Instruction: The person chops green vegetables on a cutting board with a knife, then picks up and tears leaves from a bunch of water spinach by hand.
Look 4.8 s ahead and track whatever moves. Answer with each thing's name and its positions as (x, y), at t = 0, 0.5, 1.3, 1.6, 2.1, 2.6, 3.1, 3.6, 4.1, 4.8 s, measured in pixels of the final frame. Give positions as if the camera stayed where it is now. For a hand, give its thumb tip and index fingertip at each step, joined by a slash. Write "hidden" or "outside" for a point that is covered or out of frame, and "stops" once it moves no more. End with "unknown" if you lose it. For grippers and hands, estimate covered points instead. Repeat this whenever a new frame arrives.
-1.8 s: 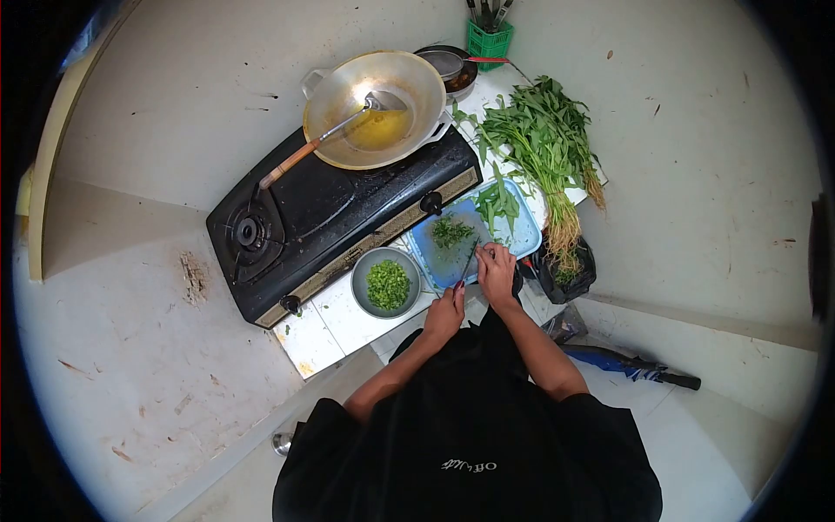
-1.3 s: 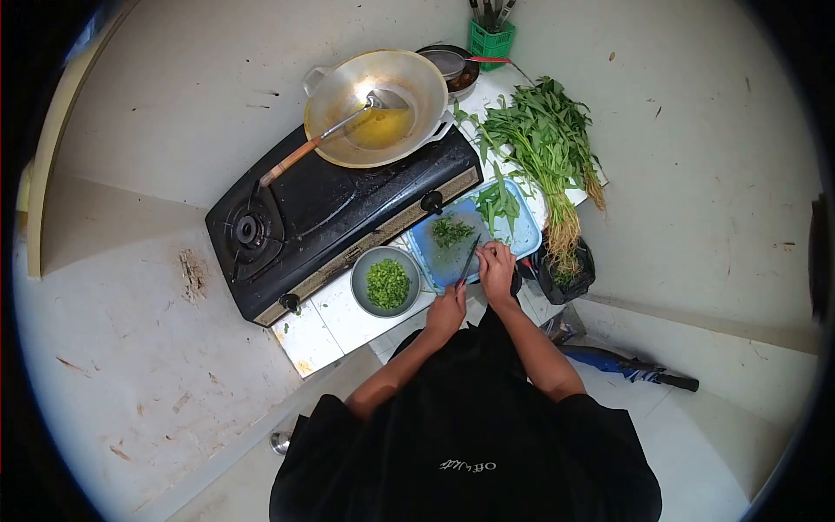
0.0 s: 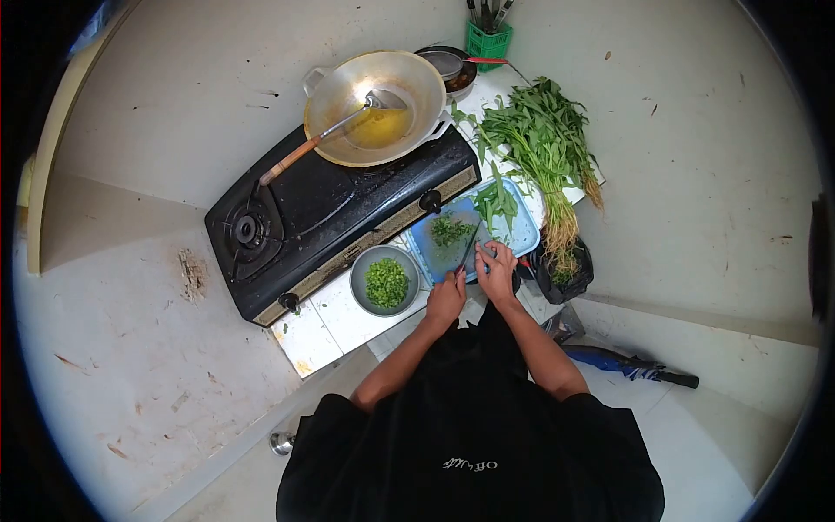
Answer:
small bundle of green stems and leaves: (479, 249) (479, 248) (478, 246) (477, 246) (477, 247) (479, 251) (478, 250) (472, 249) (461, 240) hidden
right hand: (478, 255)/(477, 242) (479, 256)/(477, 243) (482, 248)/(480, 244) (482, 246)/(481, 242) (483, 252)/(480, 245) (480, 257)/(479, 246) (481, 259)/(478, 245) (475, 255)/(476, 246) (464, 245)/(464, 236) (498, 190)/(501, 178)

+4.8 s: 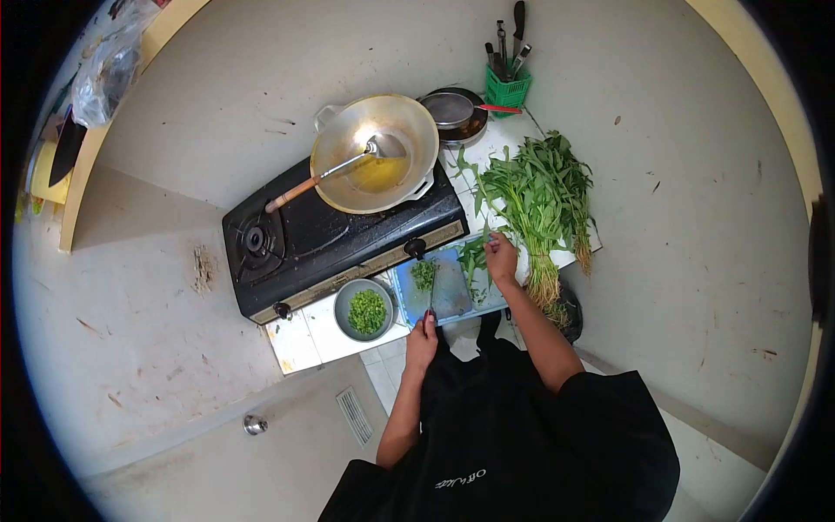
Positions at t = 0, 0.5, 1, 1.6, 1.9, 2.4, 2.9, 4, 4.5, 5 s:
small kitchen knife: (432, 298) (425, 298) (415, 309) (425, 309) (427, 303) (426, 307) (420, 303) (421, 307) (419, 323) (423, 323)
bunch of water spinach leaves: (480, 248) (446, 279) (438, 293) stops
left hand: (430, 314)/(429, 322) (421, 316)/(419, 325) (411, 324)/(409, 335) (423, 323)/(420, 331) (424, 316)/(421, 326) (424, 321)/(421, 329) (418, 318)/(416, 329) (418, 323)/(415, 332) (415, 335)/(412, 341) (419, 333)/(416, 339)
right hand: (485, 244)/(492, 233) (448, 294)/(450, 281) (481, 243)/(477, 232) (495, 237)/(491, 228) (494, 247)/(489, 237) (496, 237)/(493, 235) (486, 232)/(486, 229) (446, 296)/(447, 290) (446, 298)/(448, 290) (454, 294)/(452, 284)

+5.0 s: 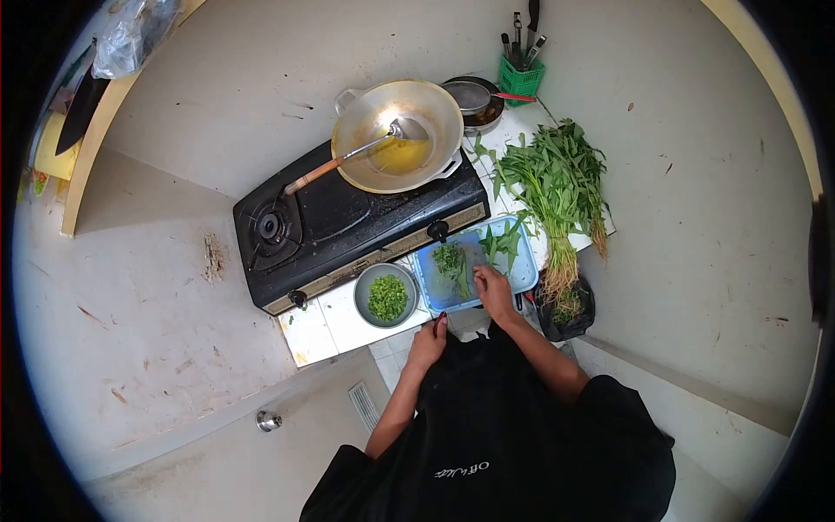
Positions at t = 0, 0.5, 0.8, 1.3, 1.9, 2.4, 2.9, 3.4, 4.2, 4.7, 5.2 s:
right hand: (478, 277)/(476, 266) (464, 285)/(464, 276) (504, 228)/(509, 224) (507, 216)/(509, 214) (473, 279)/(460, 273) (474, 278)/(475, 273) (468, 277)/(469, 272) (466, 281)/(467, 271) (464, 280)/(462, 277) (463, 279)/(463, 276) (473, 276)/(473, 265)

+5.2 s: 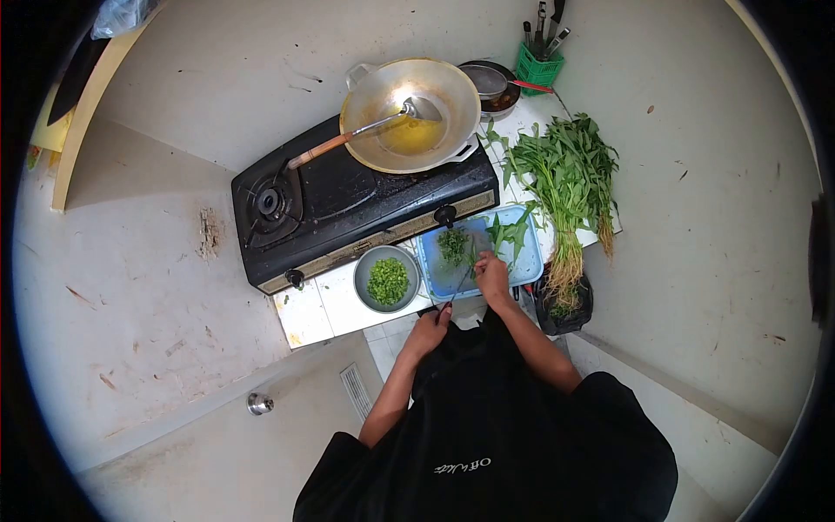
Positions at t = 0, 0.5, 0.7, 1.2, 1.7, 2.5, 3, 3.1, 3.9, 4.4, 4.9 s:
right hand: (477, 264)/(478, 253) (478, 267)/(477, 252) (477, 271)/(478, 250) (477, 269)/(486, 243) (474, 264)/(474, 259) (482, 256)/(476, 252) (486, 247)/(480, 246) (481, 250)/(479, 249) (485, 258)/(486, 249) (483, 259)/(481, 254) (479, 253)/(479, 249)

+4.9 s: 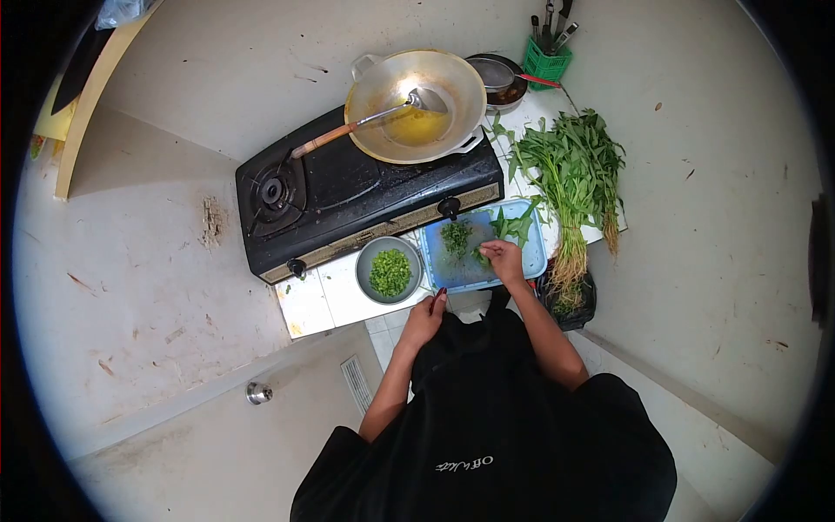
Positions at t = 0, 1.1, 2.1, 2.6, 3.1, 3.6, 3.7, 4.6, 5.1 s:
small kitchen knife: (447, 279) (448, 283) (465, 276) (451, 276) (466, 261) stops
left hand: (443, 294)/(438, 306) (444, 295)/(440, 307) (459, 289)/(459, 310) (445, 293)/(442, 307) (461, 283)/(453, 288) stops

